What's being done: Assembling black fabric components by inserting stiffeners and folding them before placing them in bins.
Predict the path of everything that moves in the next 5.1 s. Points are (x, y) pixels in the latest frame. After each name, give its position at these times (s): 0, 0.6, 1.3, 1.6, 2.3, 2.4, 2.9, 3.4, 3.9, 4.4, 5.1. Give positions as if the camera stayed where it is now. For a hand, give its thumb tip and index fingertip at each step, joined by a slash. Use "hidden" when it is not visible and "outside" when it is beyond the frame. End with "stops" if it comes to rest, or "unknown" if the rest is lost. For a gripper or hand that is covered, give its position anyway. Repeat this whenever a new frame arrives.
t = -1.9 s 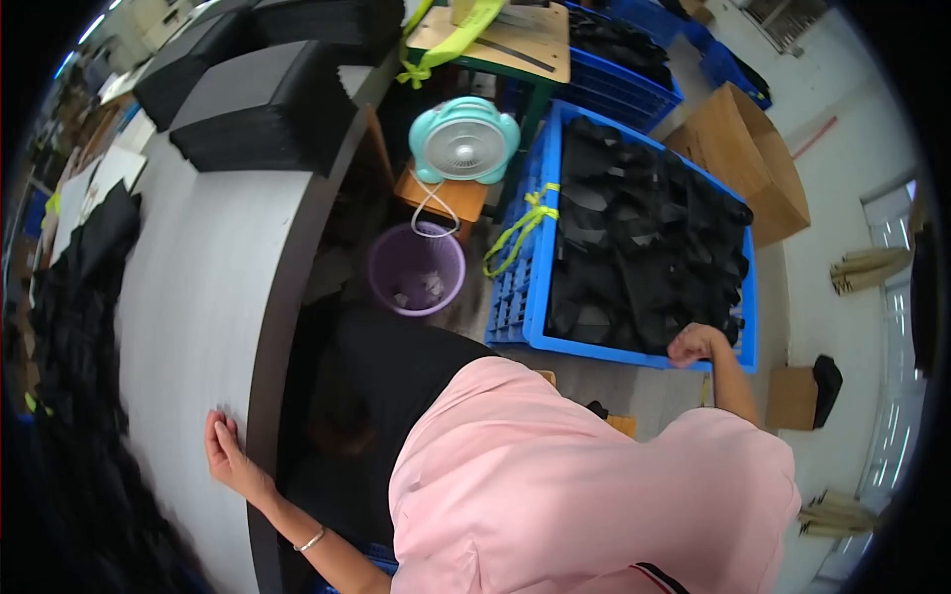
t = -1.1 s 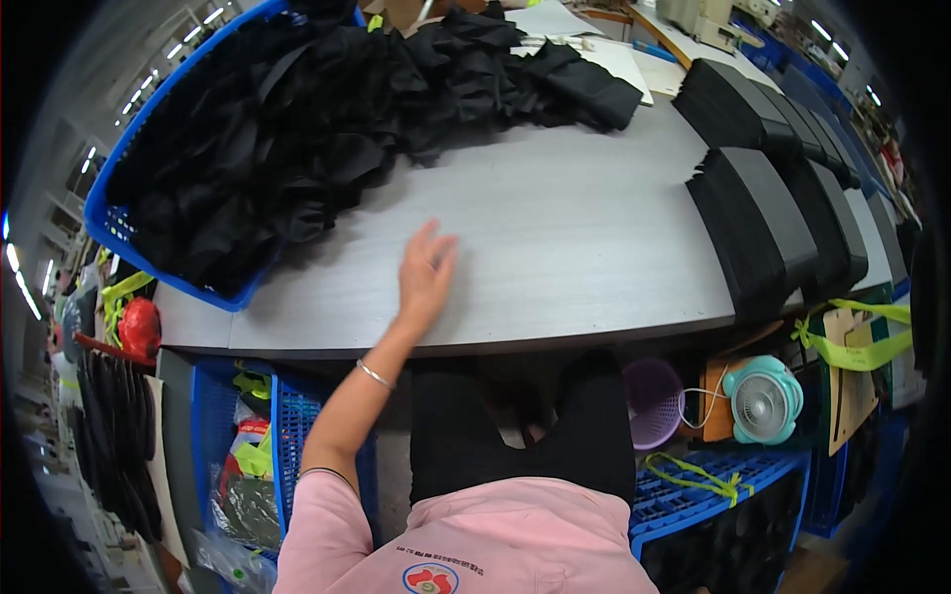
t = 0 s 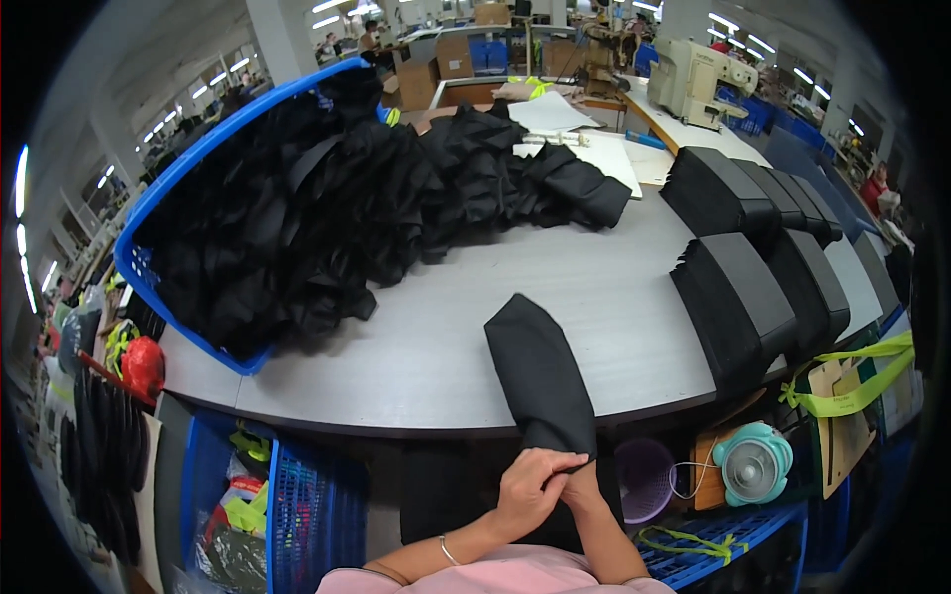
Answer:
black fabric sleeve with strap: (541, 379) (599, 475) (622, 467) (585, 446) (486, 422) (499, 427) (530, 490) (581, 543) (519, 438) (491, 441) (504, 437)
left hand: (562, 469)/(577, 456) (593, 516)/(593, 465) (601, 528)/(605, 521) (554, 447)/(560, 453) (428, 338)/(445, 353) (443, 351)/(460, 365) (510, 414)/(519, 435) (562, 538)/(581, 517) (523, 469)/(524, 438) (522, 456)/(518, 414) (504, 473)/(503, 446)
right hand: (544, 452)/(544, 440) (578, 464)/(572, 434) (608, 425)/(611, 401) (568, 406)/(569, 405) (545, 510)/(548, 473) (557, 498)/(582, 458) (577, 464)/(559, 461) (487, 471)/(491, 482) (502, 473)/(503, 480) (578, 440)/(594, 422) (575, 433)/(579, 428)

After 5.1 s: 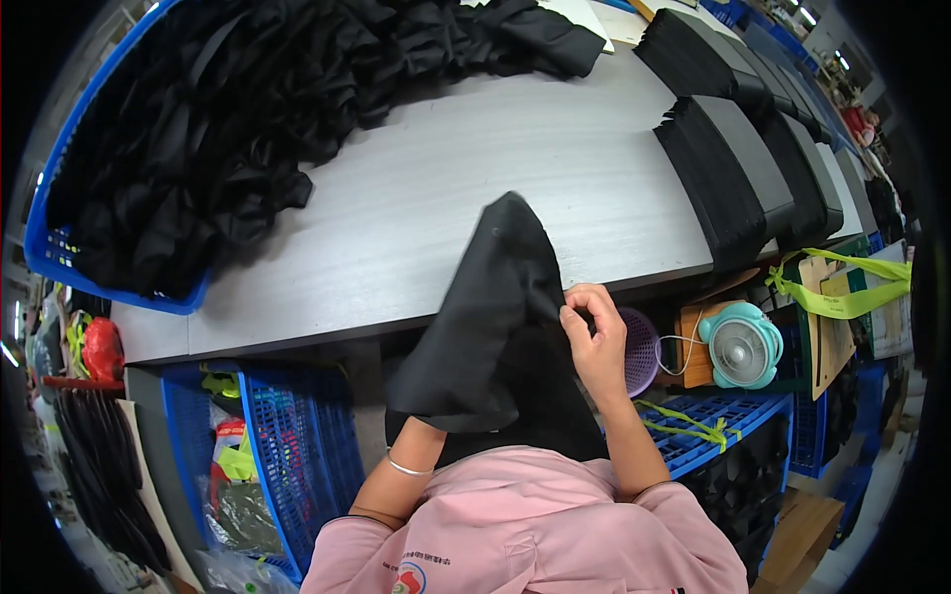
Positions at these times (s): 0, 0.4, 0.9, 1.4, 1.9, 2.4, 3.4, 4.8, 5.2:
black fabric sleeve with strap: (483, 319) (467, 340) (472, 330) (489, 343) (472, 340) (471, 285) (509, 236) (513, 198) (503, 172)
left hand: (489, 362)/(483, 329) (472, 380)/(463, 353) (508, 342)/(514, 295) (484, 348)/(498, 310) (466, 338)/(482, 306) (457, 320)/(463, 287) (496, 301)/(494, 271) (513, 223)/(510, 207) (515, 200)/(495, 180)
right hand: (566, 308)/(570, 301) (554, 339)/(551, 341) (583, 276)/(577, 246) (547, 295)/(560, 269) (547, 295)/(547, 278) (581, 213)/(582, 213) (535, 316)/(535, 285) (568, 261)/(573, 233) (738, 178)/(756, 165)

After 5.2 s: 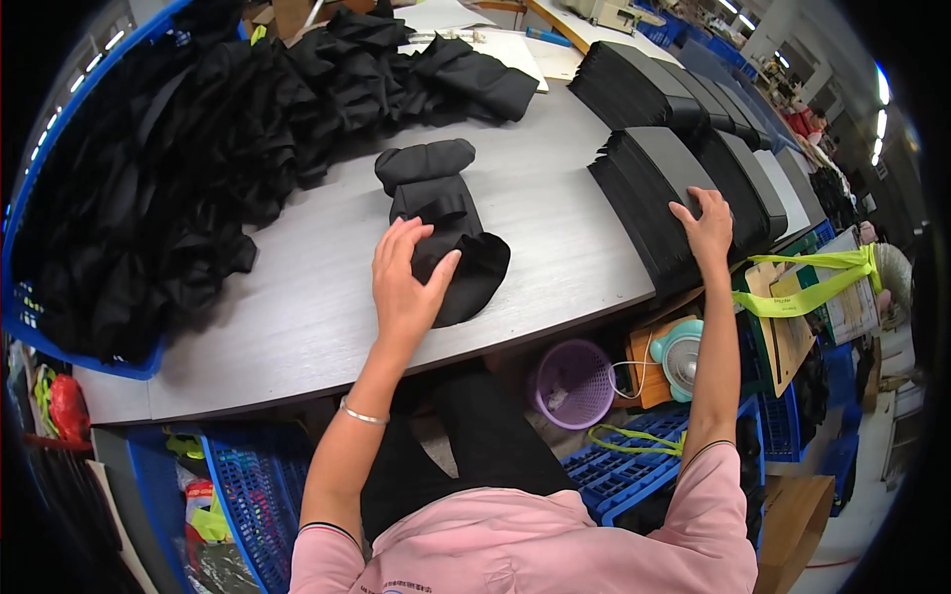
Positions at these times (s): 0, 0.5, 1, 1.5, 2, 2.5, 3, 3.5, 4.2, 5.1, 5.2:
black fabric sleeve with strap: (443, 226) (443, 226) (443, 226) (443, 226) (447, 211) (451, 242) (457, 260) (516, 274) (513, 287) (512, 273) (511, 273)
dark gray stiffener sheet: (676, 166) (579, 279) (498, 364) (472, 377) (491, 367) hidden hidden hidden hidden hidden hidden
left hand: (451, 257)/(430, 238) (519, 360)/(529, 339) (489, 389)/(536, 345) (497, 389)/(498, 364) (418, 293)/(425, 270) (476, 349)/(494, 338) (489, 393)/(527, 375) (481, 392)/(479, 331) (498, 375)/(513, 336) (483, 385)/(468, 334) (469, 379)/(455, 334)
right hand: (676, 204)/(694, 188) (584, 330)/(592, 332) (531, 438)/(533, 433) (529, 419)/(531, 392) (529, 377)/(525, 356) (485, 347)/(488, 341) (469, 369)/(478, 372) (531, 314)/(524, 292) (541, 324)/(519, 310) (529, 313)/(516, 297) (518, 319)/(514, 299)

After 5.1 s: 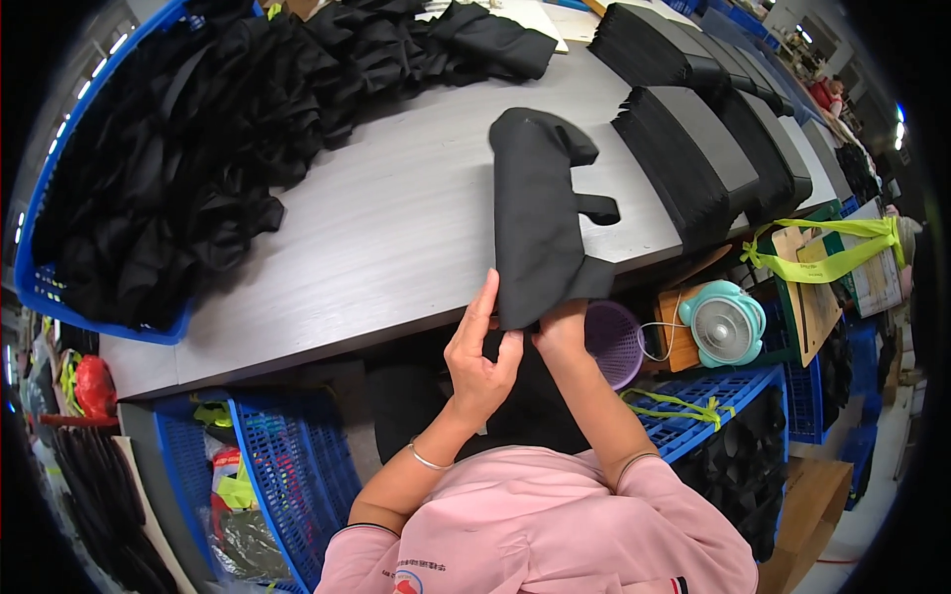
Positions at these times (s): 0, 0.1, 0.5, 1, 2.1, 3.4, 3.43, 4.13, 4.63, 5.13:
black fabric sleeve with strap: (538, 220) (537, 219) (522, 222) (520, 213) (518, 265) (496, 358) (496, 358) (494, 359) (614, 368) (702, 518)
left hand: (511, 330)/(495, 276) (496, 325)/(482, 279) (481, 326)/(490, 304) (520, 337)/(525, 319) (457, 322)/(440, 295) (453, 352)/(451, 325) (453, 354)/(448, 324) (455, 356)/(451, 326) (538, 449)/(542, 444) (499, 403)/(507, 401)
right hand: (556, 261)/(543, 246) (545, 266)/(541, 248) (516, 297)/(513, 278) (498, 305)/(494, 294) (493, 348)/(488, 325) (520, 361)/(515, 331) (520, 363)/(513, 334) (527, 362)/(504, 356) (642, 350)/(637, 343) (730, 517)/(727, 512)

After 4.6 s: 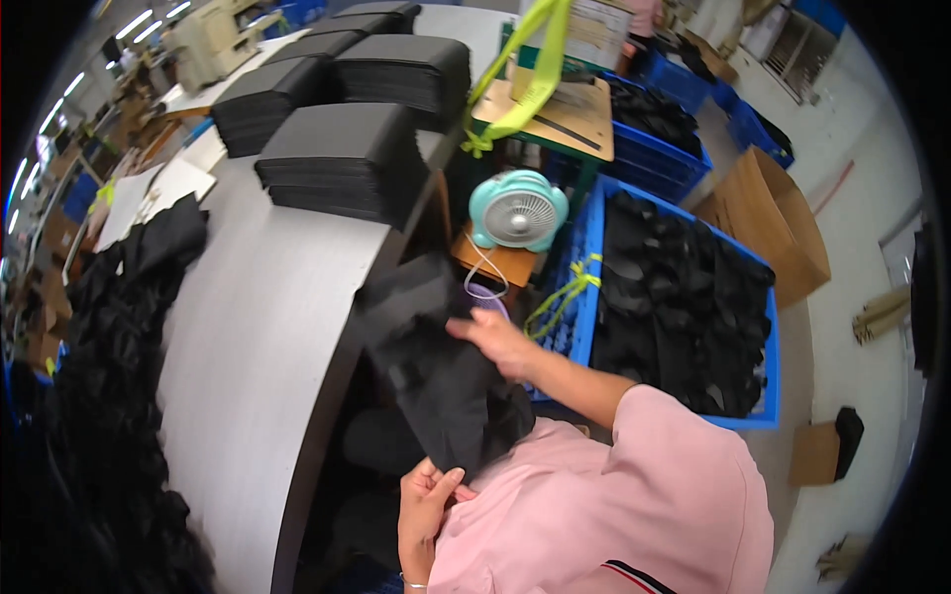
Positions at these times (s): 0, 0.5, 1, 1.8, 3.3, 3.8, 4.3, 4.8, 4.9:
black fabric sleeve with strap: (438, 368) (681, 334) (668, 316) hidden hidden hidden hidden hidden hidden
black fabric sleeve with strap: hidden hidden hidden hidden (254, 382) (268, 367) (316, 384) (345, 414) (348, 419)
left hand: (460, 473)/(461, 466) (412, 467)/(418, 459) (413, 467)/(418, 462) (212, 406)/(197, 401) (281, 428)/(263, 419) (283, 424)/(285, 426) (401, 444)/(400, 445) (317, 434)/(279, 405) (320, 436)/(296, 400)
right hand: (449, 328)/(446, 323) (699, 308)/(694, 307) (646, 339)/(679, 331) (684, 306)/(692, 298) (316, 392)/(314, 386) (316, 427)/(308, 419) (299, 406)/(293, 402) (335, 446)/(328, 442) (336, 449)/(328, 443)

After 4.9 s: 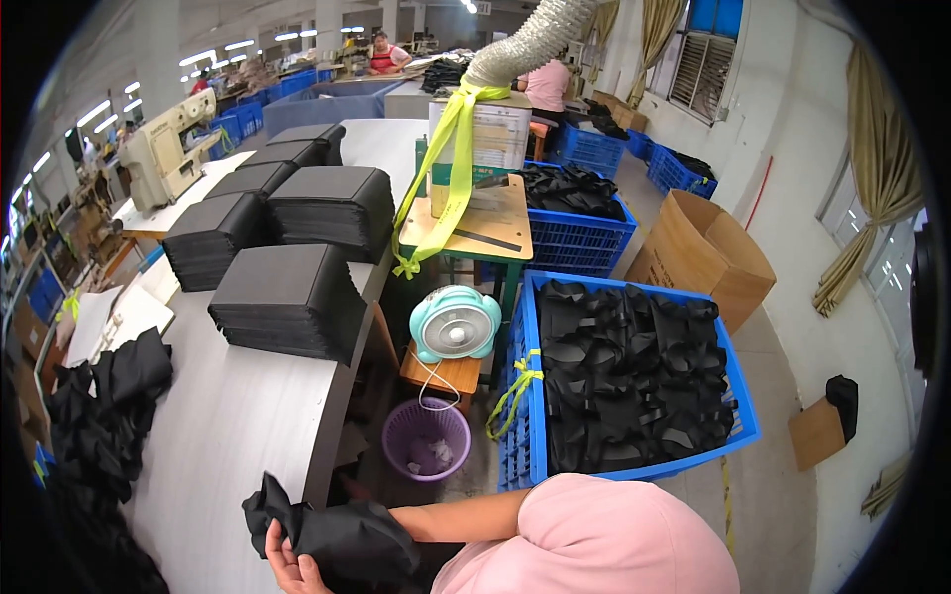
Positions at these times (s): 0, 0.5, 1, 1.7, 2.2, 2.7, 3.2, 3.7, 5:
black fabric sleeve with strap: (330, 538) (324, 471) (301, 524) (359, 574) (397, 590) (430, 581) (335, 576) (303, 578) (330, 584)
left hand: (307, 554)/(280, 525) (381, 551)/(301, 537) (267, 549)/(281, 544) (316, 552)/(321, 559) (348, 587)/(357, 570) (358, 584)/(348, 566) (278, 552)/(256, 532) (340, 575)/(302, 552) (347, 592)/(330, 568)
right hand: (325, 564)/(316, 560) (305, 515)/(299, 510) (308, 553)/(305, 544) (333, 547)/(302, 527) (310, 550)/(322, 559) outside (332, 574)/(337, 578) (293, 525)/(283, 491) (322, 532)/(289, 512)

